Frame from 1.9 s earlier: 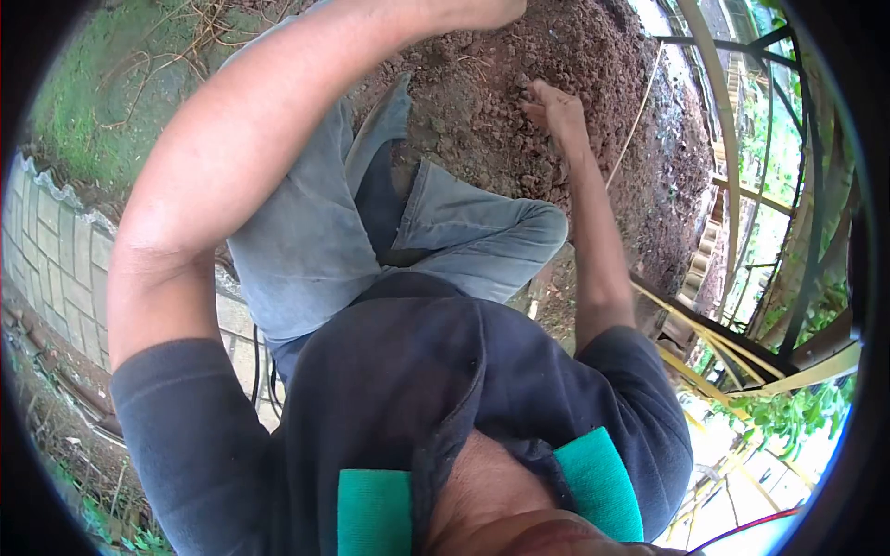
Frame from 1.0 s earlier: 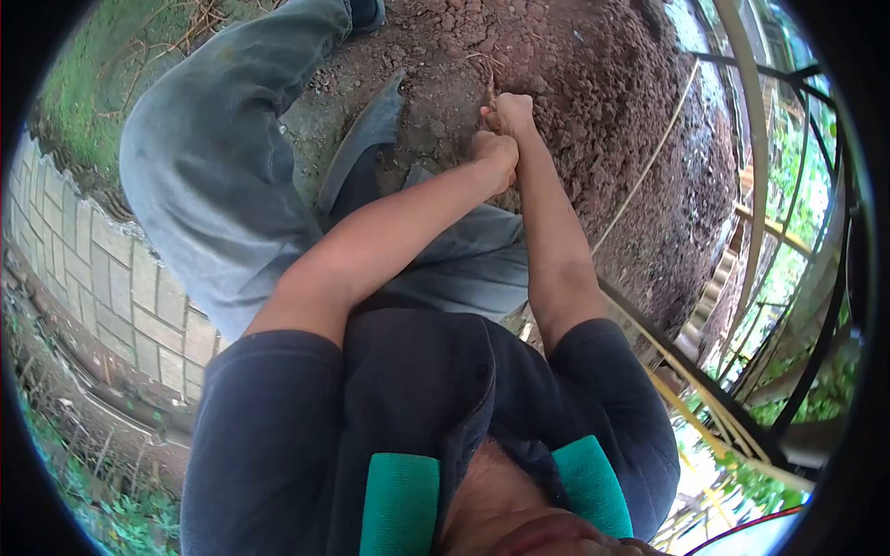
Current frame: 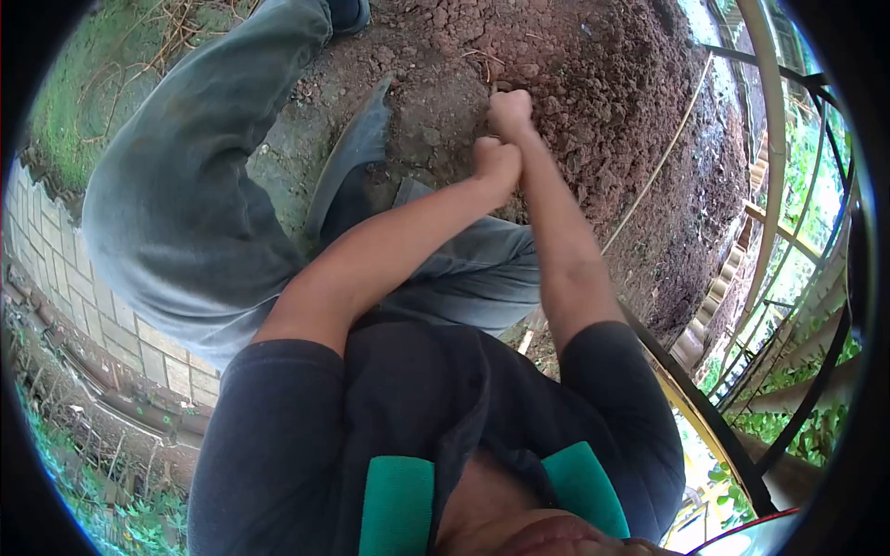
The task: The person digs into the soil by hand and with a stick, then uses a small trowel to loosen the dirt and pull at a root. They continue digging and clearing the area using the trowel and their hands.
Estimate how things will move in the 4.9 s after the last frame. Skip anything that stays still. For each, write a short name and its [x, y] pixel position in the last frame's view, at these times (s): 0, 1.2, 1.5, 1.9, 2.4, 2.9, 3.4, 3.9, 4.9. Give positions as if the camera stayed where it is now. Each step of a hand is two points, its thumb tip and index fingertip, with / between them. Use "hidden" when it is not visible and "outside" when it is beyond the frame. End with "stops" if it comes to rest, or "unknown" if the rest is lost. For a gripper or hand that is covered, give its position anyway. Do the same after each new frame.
thin bamboo stick: [496, 122] [548, 112] [503, 91] [495, 75] [483, 60] [468, 49] [534, 59] [495, 72] [485, 83]
left hand: [511, 151]/[518, 151] [537, 171]/[543, 168] [523, 151]/[528, 135] [508, 121]/[520, 119] [489, 74]/[499, 83] [471, 59]/[467, 63] [495, 82]/[499, 79] [511, 90]/[524, 95] [504, 122]/[522, 130]
right hand: [493, 95]/[493, 104] [541, 108]/[534, 112] [499, 75]/[493, 81] [489, 56]/[487, 64] [481, 32]/[479, 39] [471, 13]/[467, 19] [547, 41]/[539, 42] [488, 49]/[486, 53] [475, 63]/[475, 70]

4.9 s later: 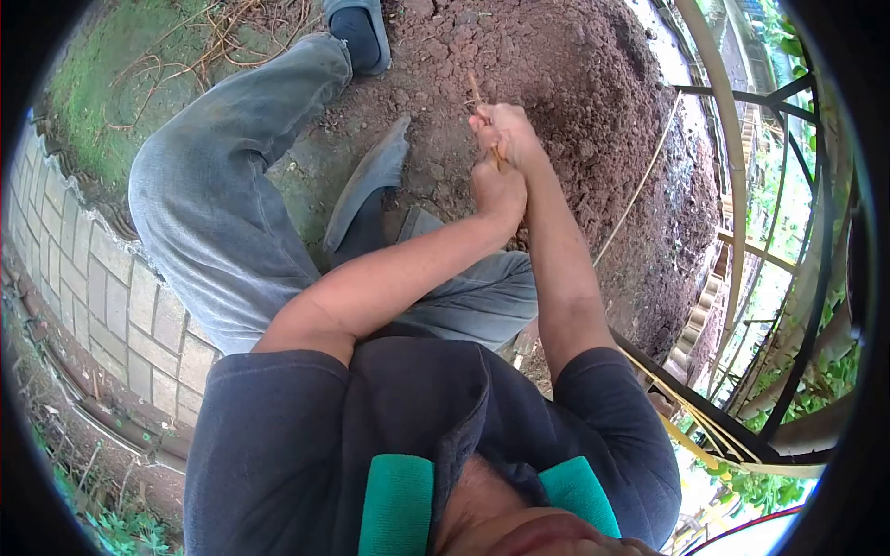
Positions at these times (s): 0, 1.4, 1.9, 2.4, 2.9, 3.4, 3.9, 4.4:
thin bamboo stick: [488, 125] [495, 112] [475, 128] [461, 121] [413, 127] [439, 126] [459, 107] [393, 94]
left hand: [503, 156]/[517, 162] [509, 151]/[522, 153] [492, 154]/[500, 155] [462, 123]/[465, 118] [408, 143]/[401, 154] [436, 130]/[435, 137] [456, 100]/[462, 110] [390, 98]/[382, 104]
right hand: [479, 108]/[479, 114] [495, 99]/[490, 109] [468, 107]/[466, 109] [460, 89]/[458, 85] [427, 93]/[425, 97] [441, 92]/[440, 94] [454, 82]/[454, 82] [430, 74]/[420, 75]

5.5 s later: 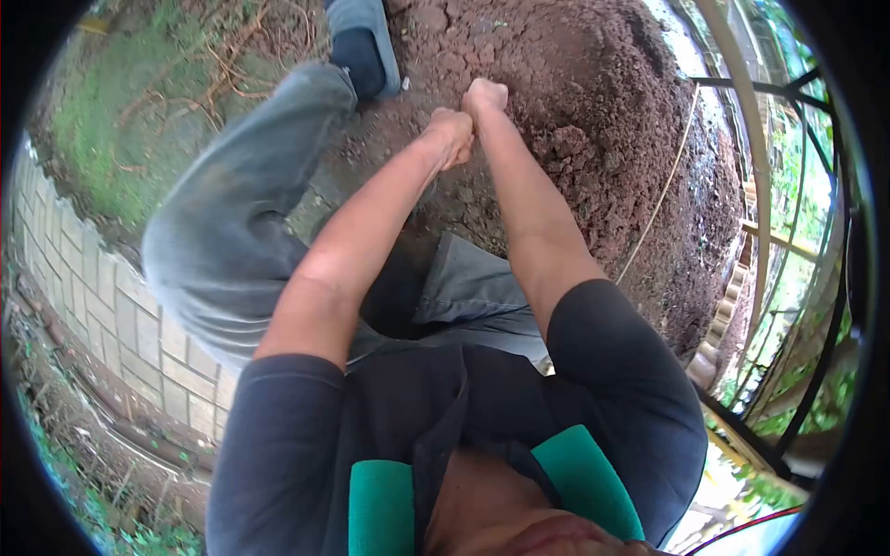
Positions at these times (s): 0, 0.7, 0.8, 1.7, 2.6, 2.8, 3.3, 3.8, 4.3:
thin bamboo stick: [470, 114] [424, 101] [446, 116] [549, 154] [626, 215] [636, 205] [568, 75] [594, 199] [608, 191]
left hand: [469, 123]/[471, 126] [405, 122]/[410, 111] [435, 130]/[433, 127] [539, 170]/[539, 166] [681, 108]/[653, 91] [613, 215]/[592, 193] [613, 266]/[601, 251] [642, 166]/[600, 131] [677, 168]/[656, 126]
right hand: [476, 84]/[475, 87] [485, 168]/[476, 171] [477, 136]/[468, 141] [556, 130]/[548, 132] [618, 220]/[610, 214] [624, 210]/[618, 208] [558, 94]/[560, 93] [583, 196]/[581, 199] [596, 211]/[593, 206]

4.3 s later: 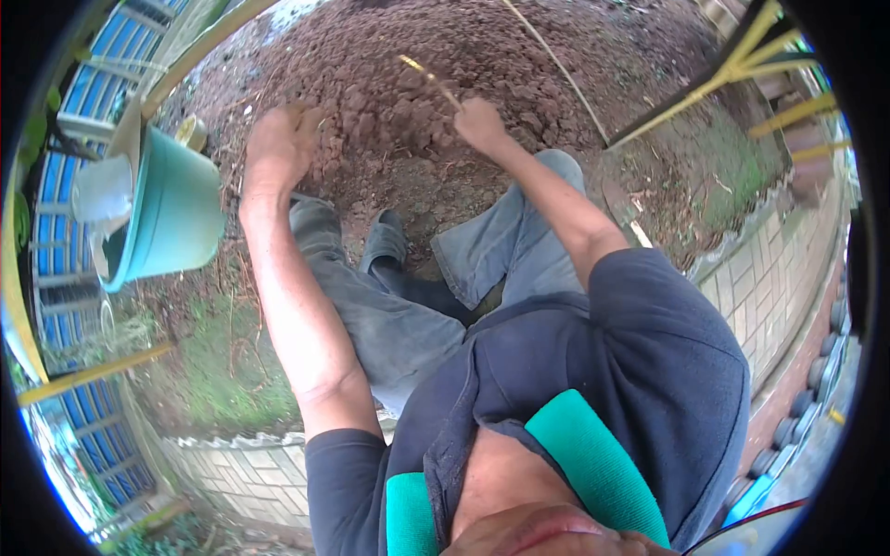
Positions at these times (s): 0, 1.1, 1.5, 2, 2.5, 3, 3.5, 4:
thin bamboo stick: [452, 100] [406, 97] [406, 159] [455, 193] [328, 160] [242, 178] [218, 248] [270, 265]
small wooden-handled trowel: hidden [641, 236] [641, 236] [641, 236] [641, 231] [601, 186] [569, 141] [561, 123]
left hand: [318, 111]/[309, 111] [316, 54]/[334, 57] [265, 57]/[279, 61] [421, 92]/[429, 94] [330, 108]/[339, 102] [246, 140]/[264, 128] [215, 214]/[228, 198] [269, 211]/[269, 211]
right hand: [464, 117]/[465, 116] [474, 153]/[465, 133] [455, 203]/[432, 197] [447, 152]/[431, 168] [638, 234]/[639, 231] [605, 206]/[604, 210] [560, 160]/[561, 159] [554, 169]/[557, 168]

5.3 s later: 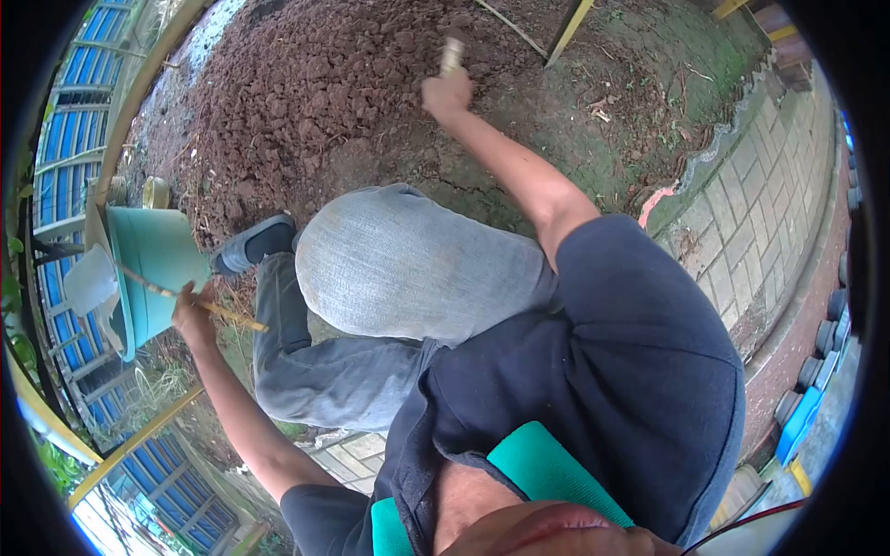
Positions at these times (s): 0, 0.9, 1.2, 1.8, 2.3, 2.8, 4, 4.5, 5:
thin bamboo stick: [192, 300] [222, 368] [226, 368] [226, 368] [220, 354] [225, 323] [384, 112] [353, 218] [342, 216]
small wooden-handled trowel: [452, 58] [452, 83] [409, 38] [418, 50] [444, 59] [420, 75] [498, 122] hidden hidden
left hand: [196, 289]/[197, 284] [204, 356]/[212, 345] [205, 353]/[212, 343] [209, 355]/[216, 345] [204, 337]/[211, 328] [217, 295]/[224, 290] [384, 134]/[385, 125] [351, 213]/[349, 214] [349, 223]/[348, 222]
right hand: [435, 85]/[447, 80] [433, 105]/[438, 108] [404, 63]/[407, 67] [428, 74]/[436, 76] [463, 81]/[480, 80] [464, 82]/[473, 93] [590, 105]/[593, 104] [569, 91]/[577, 81] [553, 79]/[559, 72]

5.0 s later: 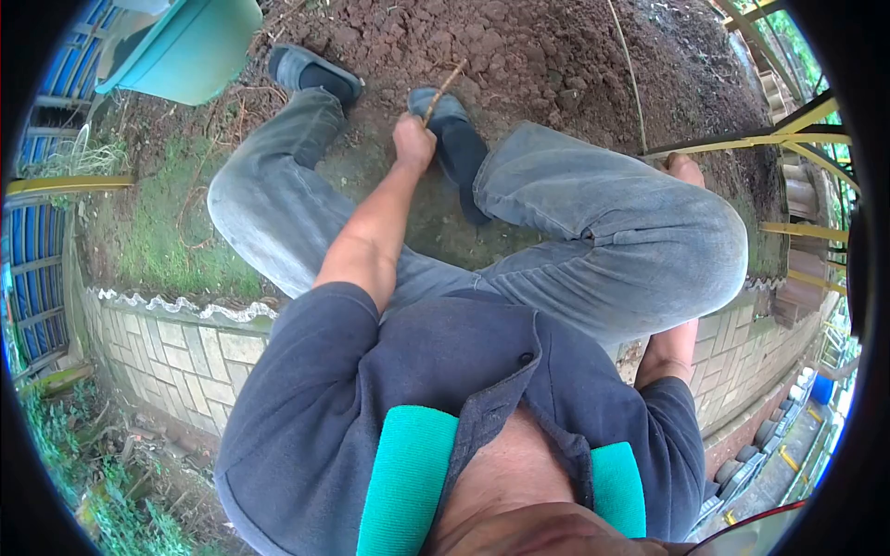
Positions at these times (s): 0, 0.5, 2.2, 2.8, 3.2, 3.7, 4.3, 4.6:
thin bamboo stick: [426, 120] [428, 118] [443, 59] [498, 98] stops
small wooden-handled trowel: hidden hidden [617, 67] [645, 84] [678, 130] [666, 146] [629, 82] [593, 98]
left hand: [424, 130]/[422, 129] [431, 123]/[430, 127] [423, 77]/[420, 81] [531, 86]/[529, 70] [576, 115]/[572, 99] [578, 125]/[575, 103] [530, 149]/[529, 123] [523, 142]/[520, 127]
right hand: [664, 168]/[669, 167] [662, 173]/[667, 174] [648, 30]/[654, 32] [672, 74]/[664, 76] [687, 103]/[684, 102] [684, 129]/[681, 127] [642, 45]/[636, 52] [612, 54]/[606, 64]

